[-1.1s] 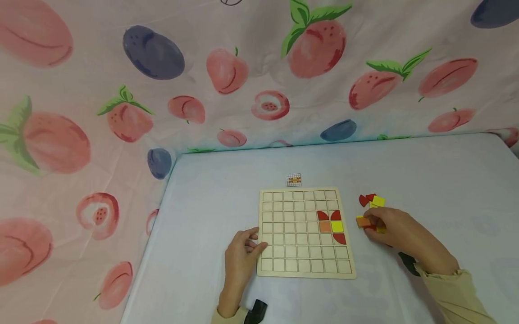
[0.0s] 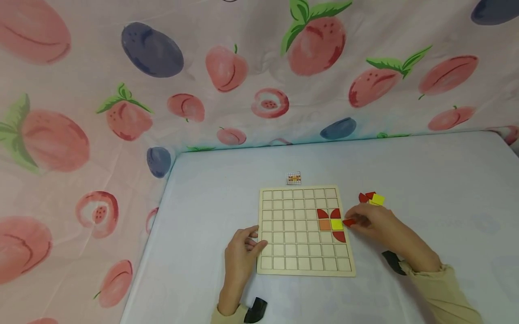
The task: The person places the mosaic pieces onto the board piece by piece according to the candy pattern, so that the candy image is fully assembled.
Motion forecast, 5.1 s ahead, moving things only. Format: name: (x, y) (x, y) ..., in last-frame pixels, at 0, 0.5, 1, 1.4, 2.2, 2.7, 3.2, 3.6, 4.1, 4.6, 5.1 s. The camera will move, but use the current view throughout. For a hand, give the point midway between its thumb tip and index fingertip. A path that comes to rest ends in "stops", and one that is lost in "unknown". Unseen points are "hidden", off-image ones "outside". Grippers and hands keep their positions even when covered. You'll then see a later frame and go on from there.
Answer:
red quarter-circle tile: (349, 222) (334, 228) (330, 230) (328, 234) stops
right hand: (349, 225) (337, 230) (329, 230) (327, 234) (324, 236) (332, 228) (348, 226) (358, 228) (368, 233) (376, 230) (369, 221)

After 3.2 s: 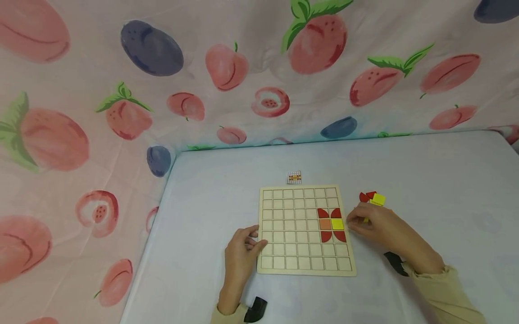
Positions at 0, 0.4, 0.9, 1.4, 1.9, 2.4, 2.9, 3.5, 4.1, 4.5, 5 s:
orange square tile: (359, 211) (359, 211) (359, 211) (359, 211) (359, 211) (359, 212) (347, 214) (323, 219) (313, 224) stops
right hand: (349, 226) (359, 228) (369, 232) (376, 229) (370, 221) (359, 214) (346, 216) (323, 221) (313, 224) (313, 225) (323, 218)

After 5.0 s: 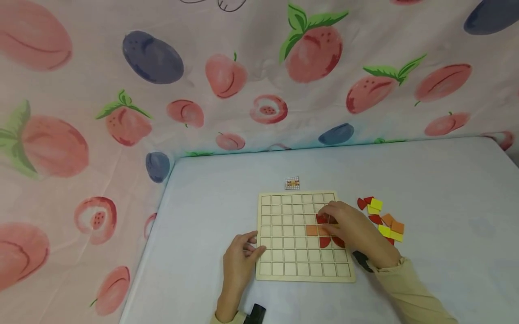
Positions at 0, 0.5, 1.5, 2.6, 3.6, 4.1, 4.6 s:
yellow square tile: (360, 223) (360, 223) (360, 221) (328, 219) (311, 217) stops
right hand: (322, 223) (347, 221) (358, 224) (329, 220) (310, 215) stops

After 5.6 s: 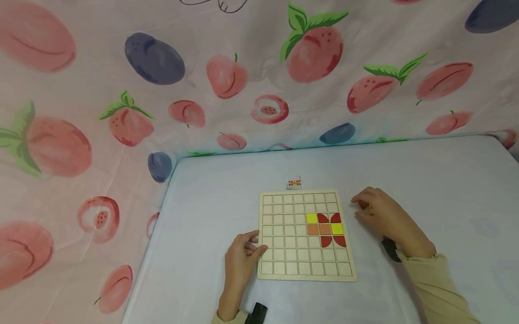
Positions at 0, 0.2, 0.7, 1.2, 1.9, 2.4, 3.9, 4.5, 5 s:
yellow square tile: hidden hidden (378, 203) (378, 203) (375, 202) (358, 208) (316, 234) (314, 241) (314, 241)
right hand: (354, 209) (361, 209) (371, 207) (372, 207) (370, 203) (357, 209) (315, 233) (315, 240) (315, 236)

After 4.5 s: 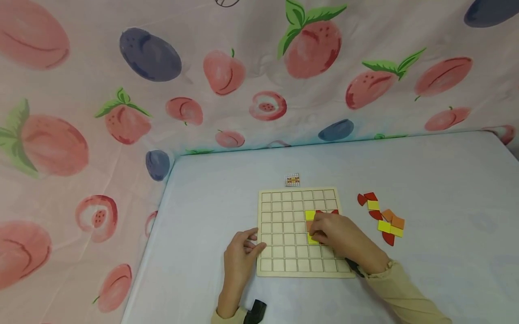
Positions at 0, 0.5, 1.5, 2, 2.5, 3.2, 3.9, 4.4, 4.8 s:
yellow square tile: (373, 205) (373, 205) (373, 205) (373, 205) (373, 205) (369, 203) (343, 203) (326, 207) (315, 207)
right hand: (314, 237) (314, 233) (353, 214) (366, 211) (368, 211) (363, 208) (342, 202) (325, 205) (314, 206)

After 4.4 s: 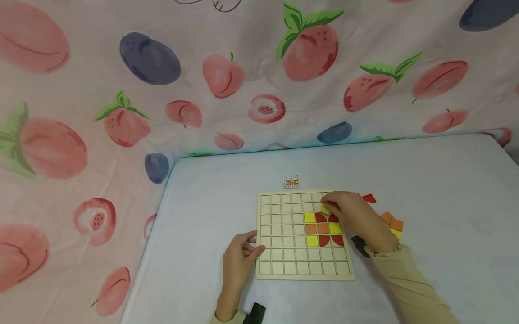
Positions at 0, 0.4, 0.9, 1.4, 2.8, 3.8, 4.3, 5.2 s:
yellow square tile: (325, 209) (314, 209) (303, 214) (299, 217) stops
right hand: (324, 207) (313, 208) (302, 211) (298, 216) (309, 213) (347, 206) (356, 204) (378, 215)

